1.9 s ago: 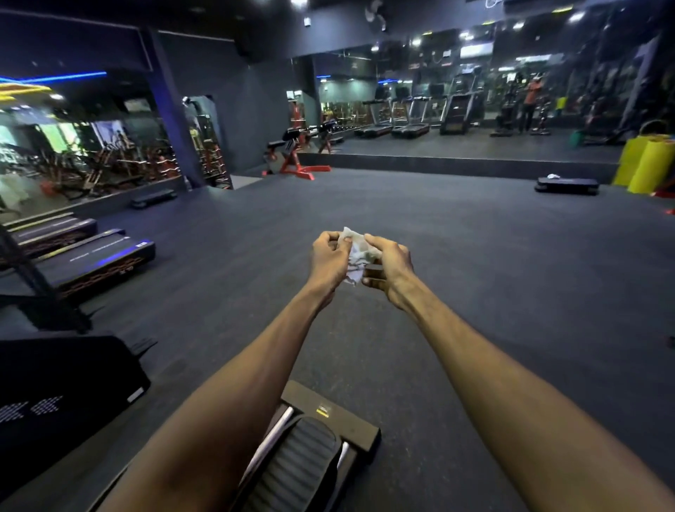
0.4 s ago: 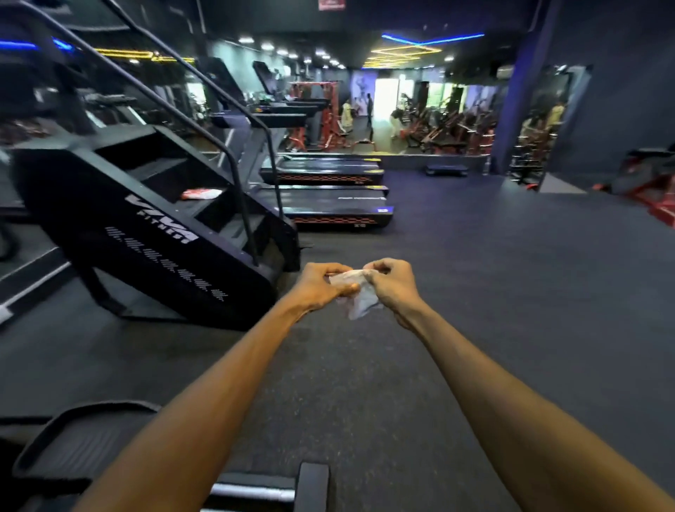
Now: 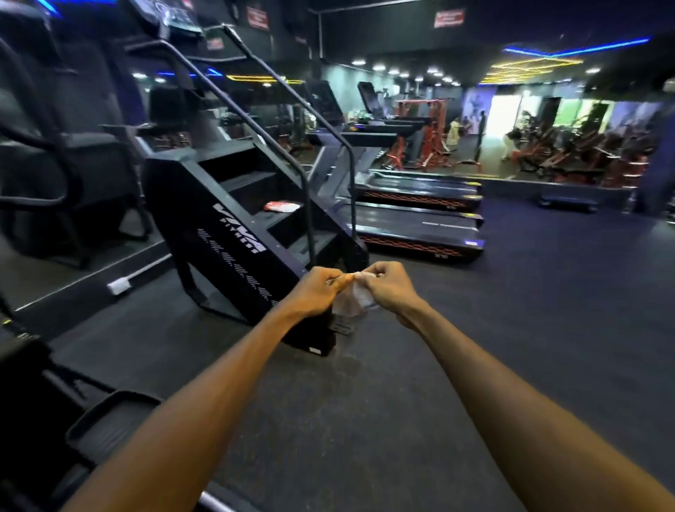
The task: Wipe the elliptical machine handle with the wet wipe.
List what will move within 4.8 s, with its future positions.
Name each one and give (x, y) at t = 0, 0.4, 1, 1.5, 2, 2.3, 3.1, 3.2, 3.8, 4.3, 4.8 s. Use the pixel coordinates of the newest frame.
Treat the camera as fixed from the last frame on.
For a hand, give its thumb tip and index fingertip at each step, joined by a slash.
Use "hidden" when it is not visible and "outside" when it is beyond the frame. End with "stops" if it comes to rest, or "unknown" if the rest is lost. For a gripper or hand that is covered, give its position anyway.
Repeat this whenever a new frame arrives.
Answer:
white wet wipe: (355, 295) (320, 251) (231, 189) (176, 159) (113, 149) (62, 127) (50, 139) (41, 123) (31, 106) (37, 116) (25, 93)
left hand: (349, 279)/(346, 292) (310, 235)/(312, 235) (214, 182)/(214, 183) (158, 158)/(160, 161) (75, 158)/(79, 158) (39, 144)/(39, 139) (28, 132)/(19, 127) (27, 131)/(18, 127) (9, 117)/(6, 121) outside outside
right hand: (354, 277)/(358, 284) (321, 240)/(319, 239) (234, 184)/(228, 183) (181, 159)/(178, 157) (113, 146)/(108, 139) (73, 132)/(56, 118) (56, 133)/(41, 129) (51, 125)/(36, 116) (45, 111)/(32, 107) (47, 121)/(36, 118) (32, 94)/(18, 89)

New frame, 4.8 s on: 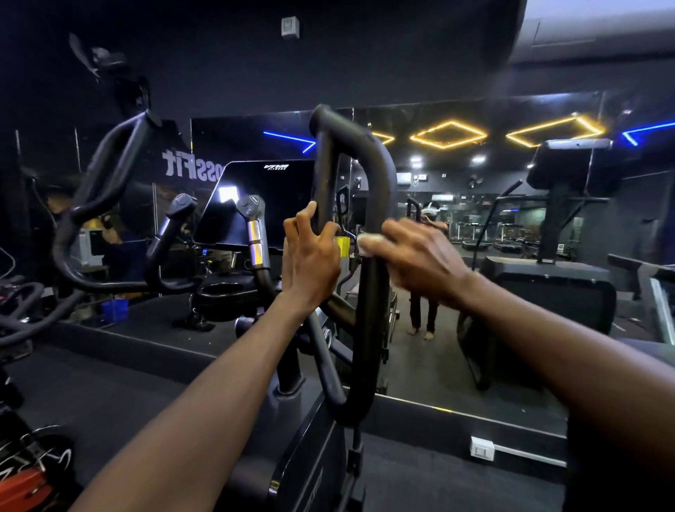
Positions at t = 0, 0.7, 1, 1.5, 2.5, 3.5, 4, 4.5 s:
white wet wipe: (369, 244) (375, 230) (376, 211) (385, 193) (351, 114) (311, 128) (323, 104) (316, 139)
left hand: (325, 239)/(329, 234) (328, 218)/(324, 199) (330, 180)/(317, 166) (330, 181)/(319, 166) (321, 143)/(317, 151) (321, 145)/(318, 150) (311, 149)/(317, 158) (297, 178)/(318, 187)
right hand: (377, 247)/(367, 236) (387, 237)/(371, 218) (379, 220)/(376, 207) (381, 198)/(378, 192) (351, 143)/(346, 140) (311, 127)/(311, 130) (332, 110)/(329, 113) (312, 179)/(310, 179)

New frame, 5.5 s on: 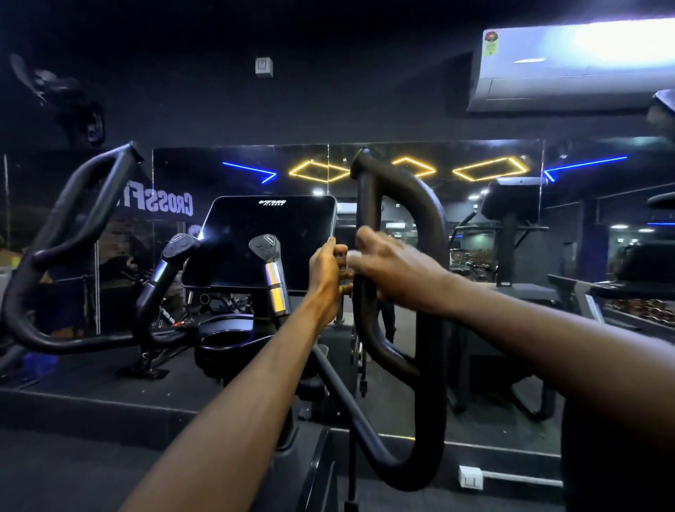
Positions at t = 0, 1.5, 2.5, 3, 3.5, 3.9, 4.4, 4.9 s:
white wet wipe: (352, 257) hidden (374, 348) (369, 334) (378, 246) (381, 204) (376, 239) (381, 199)
left hand: (334, 241)/(353, 254) (353, 267)/(354, 268) (353, 264)/(352, 269) (353, 263)/(353, 268) (356, 256)/(359, 236) (358, 251)/(360, 238) (363, 250)/(359, 234) (357, 251)/(359, 232)
right hand: (367, 290)/(357, 282) (395, 358)/(388, 360) (391, 326)/(384, 332) (391, 311)/(382, 323) (385, 247)/(373, 251) (381, 222)/(372, 218) (382, 238)/(381, 243) (402, 198)/(399, 201)

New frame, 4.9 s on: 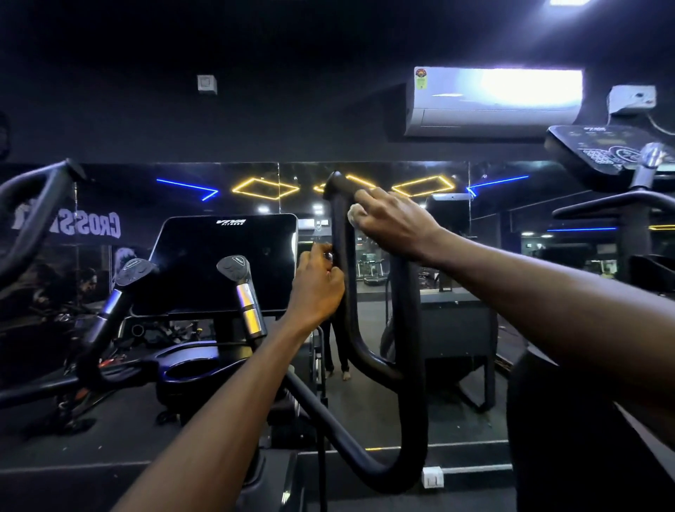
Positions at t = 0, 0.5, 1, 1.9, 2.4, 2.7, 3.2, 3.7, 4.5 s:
white wet wipe: (355, 215) hidden hidden hidden (411, 286) (420, 332) (423, 293) (417, 249) (374, 188)
left hand: (336, 265)/(337, 247) (339, 264)/(337, 249) (338, 276)/(334, 250) (344, 295)/(336, 264) (360, 308)/(355, 290) (384, 311)/(384, 301) (400, 291)/(395, 281) (407, 249)/(395, 232) (388, 207)/(374, 197)
right hand: (375, 215)/(372, 217) (378, 240)/(373, 232) (387, 310)/(386, 302) (386, 353)/(383, 341) (424, 280)/(416, 279) (428, 329)/(430, 336) (430, 300)/(426, 307) (417, 251)/(412, 269) (372, 195)/(369, 201)

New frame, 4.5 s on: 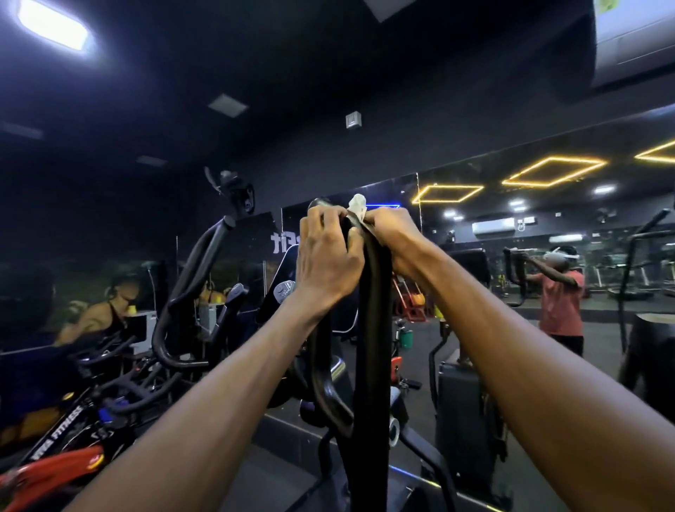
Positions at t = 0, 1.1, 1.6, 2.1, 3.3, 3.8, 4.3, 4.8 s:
white wet wipe: (358, 208) hidden (373, 231) (340, 264) (372, 371) (390, 323) (388, 404) (389, 304)
left hand: (351, 230)/(344, 220) (345, 208)/(345, 203) (322, 224)/(326, 212) (316, 248)/(317, 240) (317, 291)/(314, 282) (319, 291)/(317, 283) (319, 295)/(318, 286) (319, 288)/(318, 287)
right hand: (358, 215)/(351, 224) (348, 255)/(356, 258) (346, 263)/(360, 265) (351, 280)/(358, 298) (366, 379)/(361, 373) (382, 357)/(381, 338) (393, 407)/(388, 405) (392, 311)/(392, 305)

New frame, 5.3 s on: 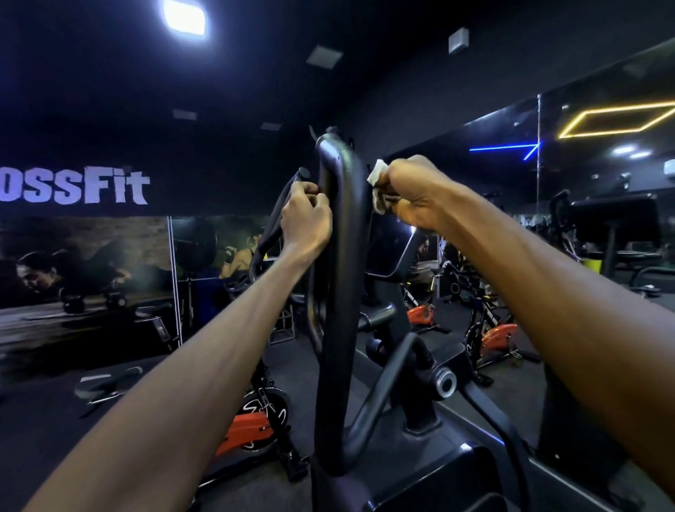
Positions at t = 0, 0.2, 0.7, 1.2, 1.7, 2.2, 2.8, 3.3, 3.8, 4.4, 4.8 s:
white wet wipe: (378, 183) (356, 140) (332, 164) (339, 183) (344, 210) (341, 255) (345, 269) (347, 303) (346, 322) (316, 322) (310, 342)
left hand: (318, 194)/(317, 191) (317, 187)/(317, 186) (317, 183)/(315, 183) (319, 192)/(316, 184) (324, 208)/(320, 189) (322, 231)/(316, 200) (319, 262)/(313, 227) (319, 292)/(312, 254) (312, 317)/(311, 274) (306, 328)/(308, 283) (305, 337)/(306, 292)
right hand: (375, 185)/(373, 176) (347, 140)/(350, 150) (333, 156)/(331, 160) (340, 176)/(348, 158) (342, 206)/(356, 183) (339, 269)/(348, 236) (335, 277)/(344, 247) (337, 313)/(338, 280) (343, 337)/(344, 300) (322, 325)/(327, 317) (317, 356)/(322, 345)

